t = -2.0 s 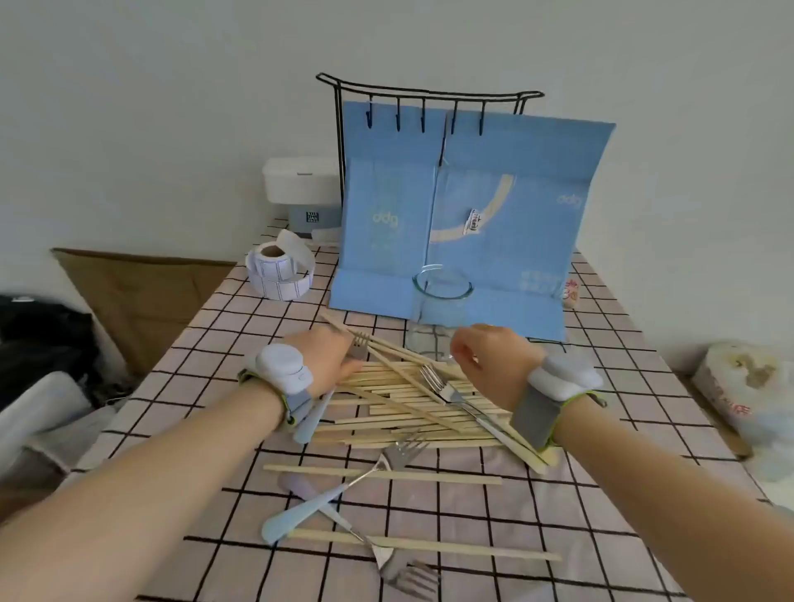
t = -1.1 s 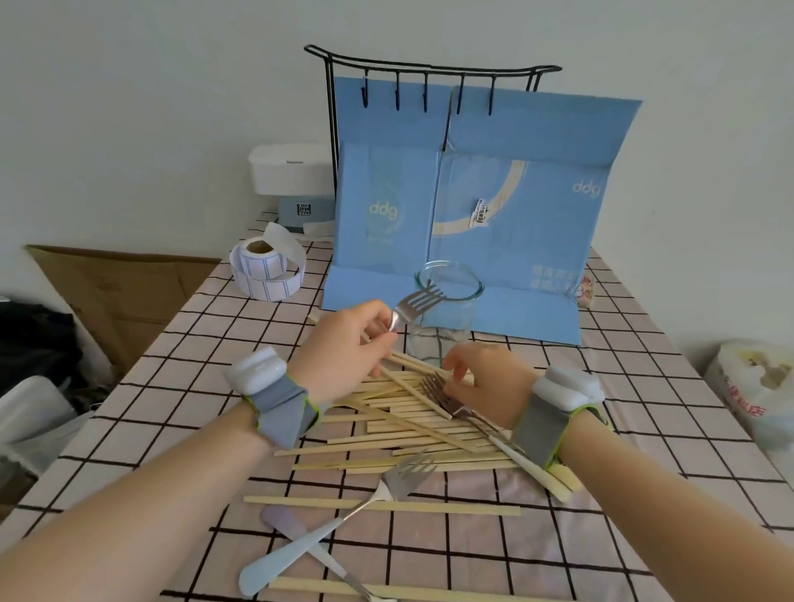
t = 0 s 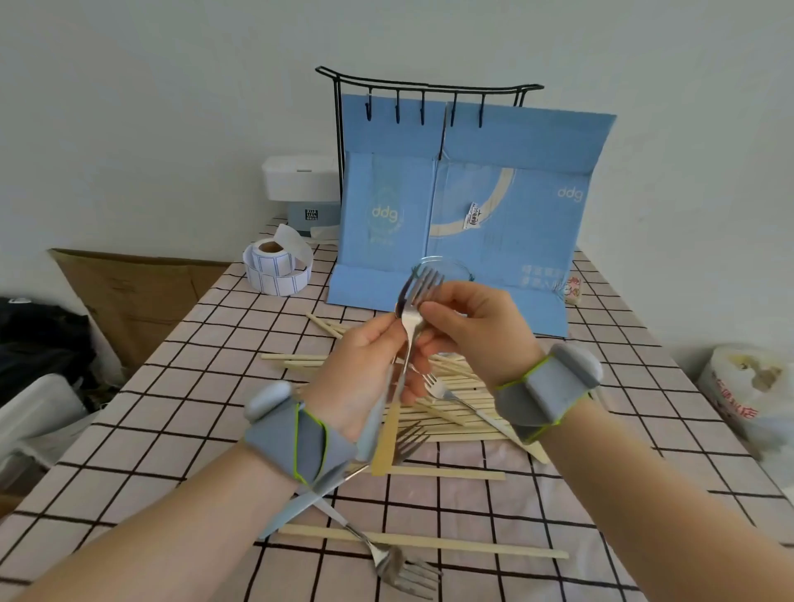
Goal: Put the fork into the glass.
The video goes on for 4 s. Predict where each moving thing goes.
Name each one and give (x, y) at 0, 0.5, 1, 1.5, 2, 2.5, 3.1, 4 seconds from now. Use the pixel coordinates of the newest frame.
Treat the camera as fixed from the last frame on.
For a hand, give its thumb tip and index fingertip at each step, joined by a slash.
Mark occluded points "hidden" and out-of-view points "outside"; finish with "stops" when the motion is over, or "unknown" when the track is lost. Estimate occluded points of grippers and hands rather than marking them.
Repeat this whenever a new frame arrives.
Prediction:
fork with light blue handle: (382, 391) (372, 383) (360, 367) hidden hidden hidden hidden hidden
fork with yellow handle: (401, 372) (368, 390) (357, 374) hidden hidden hidden hidden hidden
fork with cream handle: (484, 418) (484, 418) (435, 396) (389, 376) (350, 398) (336, 390) (349, 416) (419, 303)
fork with light blue handle: (352, 475) (352, 475) (352, 475) (352, 475) (352, 477) (365, 410) (333, 443) (410, 302)
fork with lavender handle: (360, 536) (360, 536) (360, 536) (360, 536) (360, 536) (360, 536) (360, 536) (468, 308)
left hand: (407, 316)/(431, 335) (390, 334)/(403, 362) (379, 326)/(399, 364) (400, 317)/(424, 345) (371, 334)/(379, 366) (358, 329)/(377, 354) (357, 331)/(387, 368) (430, 231)/(446, 237)
right hand: (421, 306)/(418, 309) (412, 338)/(409, 350) (432, 352)/(426, 355) (406, 303)/(414, 307) (400, 429)/(428, 424) (411, 323)/(420, 336) (368, 468)/(401, 463) (467, 251)/(475, 258)

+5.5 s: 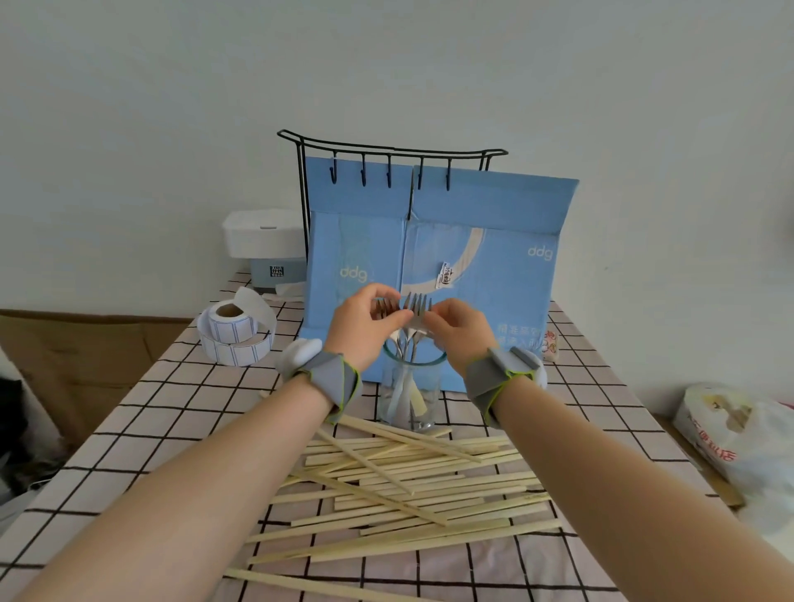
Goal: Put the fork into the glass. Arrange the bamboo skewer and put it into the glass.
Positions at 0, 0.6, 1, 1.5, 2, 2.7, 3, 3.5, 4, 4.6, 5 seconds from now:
bundle of bamboo skewers: (403, 490) (403, 490) (403, 490) (403, 490) (362, 492) (358, 493) (371, 517) (378, 537) (390, 526) (412, 524) (403, 528)
left hand: (411, 309)/(404, 300) (421, 292)/(414, 283) (403, 289)/(423, 287) (422, 293)/(424, 297) (359, 483)/(351, 410) outside/(343, 448) outside/(367, 467) (388, 593)/(374, 512) (368, 542)/(353, 451) (256, 429)/(270, 430) (307, 449)/(319, 439)
right hand: (426, 313)/(425, 322) (410, 308)/(410, 308) (418, 318)/(413, 310) (405, 312)/(423, 313) (351, 517)/(341, 439) (341, 551)/(358, 464) (358, 564)/(362, 489) (389, 596)/(377, 515) (405, 598)/(417, 495) (571, 462)/(543, 470) (500, 463)/(479, 468)

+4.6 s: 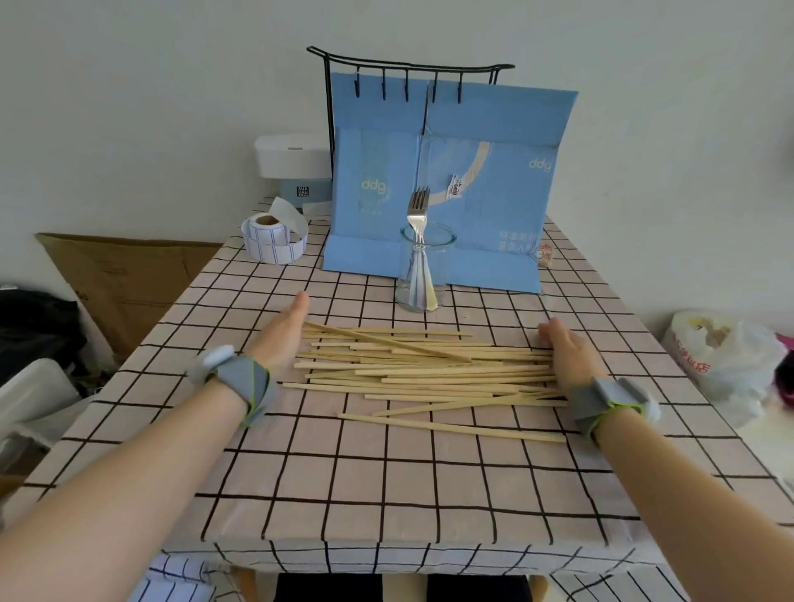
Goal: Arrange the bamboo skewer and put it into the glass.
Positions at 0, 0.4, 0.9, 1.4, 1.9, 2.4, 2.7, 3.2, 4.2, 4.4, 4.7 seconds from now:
bundle of bamboo skewers: (424, 372) (418, 372) (410, 371) (414, 364) (421, 371) (414, 368) (416, 370) (409, 375) (451, 282) (435, 300) (432, 306)
left hand: (307, 288)/(312, 302) (347, 300)/(352, 306) (388, 406)/(371, 323) (385, 385)/(382, 325) (324, 286)/(348, 297) (404, 390)/(400, 364) (400, 377)/(395, 358) (386, 385)/(391, 364) (496, 239)/(481, 192) (484, 267)/(484, 228) (478, 258)/(480, 234)
right hand: (549, 318)/(529, 332) (494, 316)/(478, 326) (432, 402)/(444, 330) (445, 388)/(444, 326) (517, 307)/(489, 311) (427, 387)/(420, 362) (423, 388)/(416, 366) (409, 381)/(408, 375) (417, 275)/(418, 311) (408, 293)/(397, 274) (409, 285)/(400, 269)

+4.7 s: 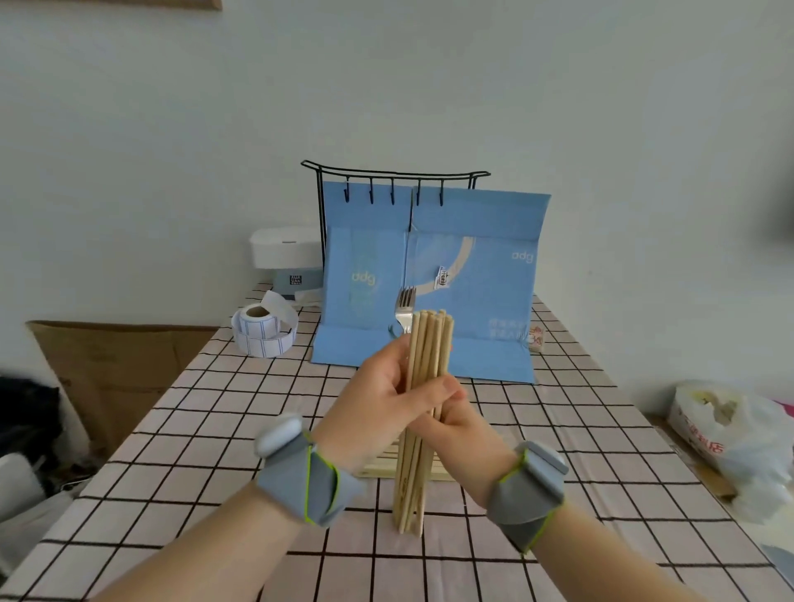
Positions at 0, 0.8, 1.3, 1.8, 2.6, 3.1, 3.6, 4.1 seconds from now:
bundle of bamboo skewers: (419, 420) (410, 413) (396, 406) (396, 406) (396, 403) (401, 407) (400, 407) (404, 413)
left hand: (461, 380)/(463, 354) (454, 360)/(463, 351) (435, 355)/(451, 348) (441, 352)/(442, 338) (430, 346)/(439, 387) (411, 366)/(435, 347) (423, 366)/(449, 378) (414, 366)/(446, 350)
right hand: (393, 403)/(383, 389) (437, 349)/(415, 350) (456, 319)/(440, 329) (412, 335)/(425, 348) (410, 336)/(402, 325) (404, 343)/(413, 355) (374, 369)/(385, 363) (393, 352)/(397, 369)

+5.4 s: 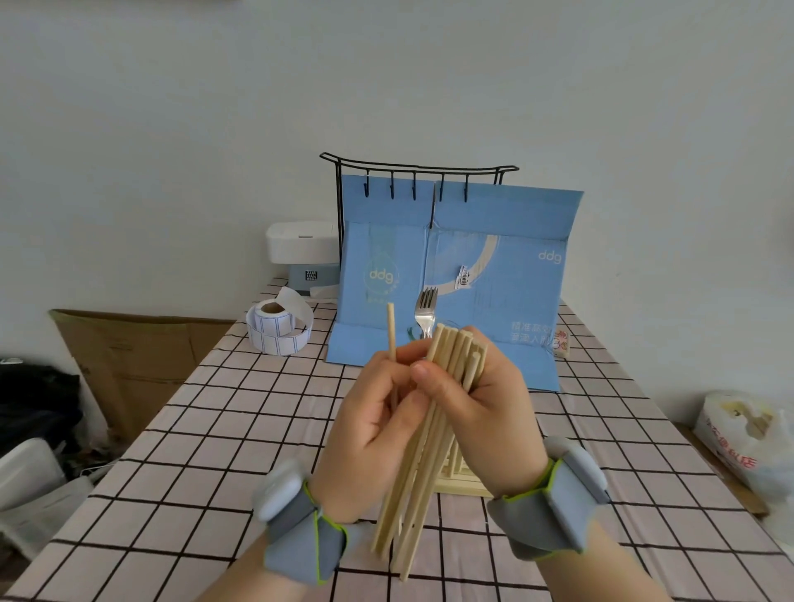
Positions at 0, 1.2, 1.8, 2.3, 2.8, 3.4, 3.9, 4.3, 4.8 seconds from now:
bundle of bamboo skewers: (428, 441) (440, 473) (432, 429) (395, 452) (386, 441) (429, 464) (459, 489) (454, 370) (508, 233)
left hand: (427, 384)/(440, 369) (343, 334)/(365, 349) (456, 340)/(462, 372) (438, 360)/(422, 381) (424, 333)/(408, 340) (467, 458)/(464, 401) unknown
right hand: (410, 361)/(399, 355) (434, 342)/(434, 361) (425, 517)/(414, 521) (438, 541)/(417, 552) (454, 343)/(438, 324) (386, 421)/(399, 415) (384, 509)/(424, 499) (418, 318)/(434, 340) (520, 197)/(520, 205)

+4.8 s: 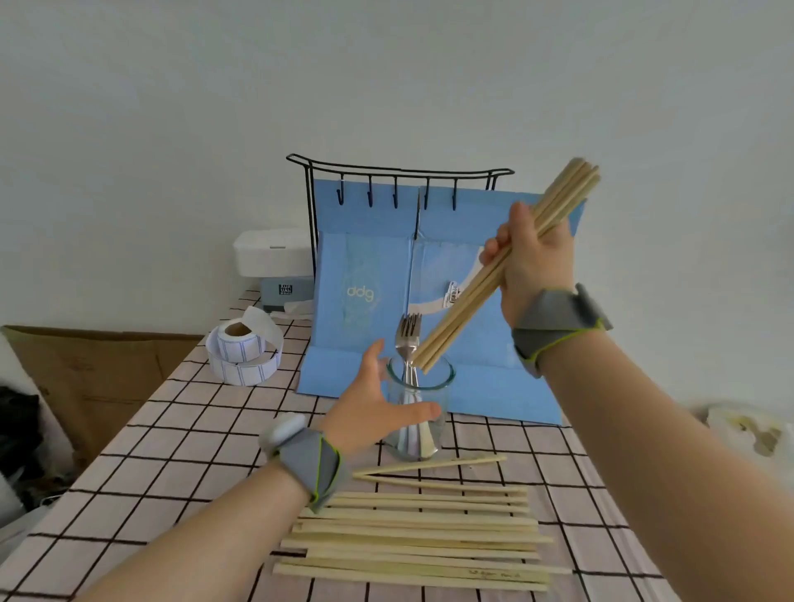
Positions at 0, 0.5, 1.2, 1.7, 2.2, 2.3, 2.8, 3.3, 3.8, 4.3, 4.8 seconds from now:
bundle of bamboo skewers: (506, 263) (454, 333) (445, 404) stops
bundle of bamboo skewers: (416, 534) (416, 534) (416, 534) (407, 536) (402, 533) (401, 528) (387, 515) (496, 433) (433, 518) (420, 553) (423, 572)
left hand: (438, 405)/(385, 333) (439, 405)/(413, 354) (407, 450)/(374, 393) (394, 576)/(386, 541) (393, 547)/(385, 508) (384, 537)/(385, 510) (379, 526)/(376, 513) (442, 415)/(390, 262) (461, 494)/(451, 434) (478, 476)/(477, 472) (476, 476)/(509, 477)
right hand: (518, 207)/(518, 218) (461, 262)/(502, 226) (462, 331)/(460, 317) (421, 568)/(414, 510) (416, 553)/(409, 511) (412, 553)/(411, 518) (390, 537)/(390, 496) (442, 389)/(466, 448) (382, 481)/(378, 536) (374, 512)/(367, 497) (457, 470)/(405, 442)

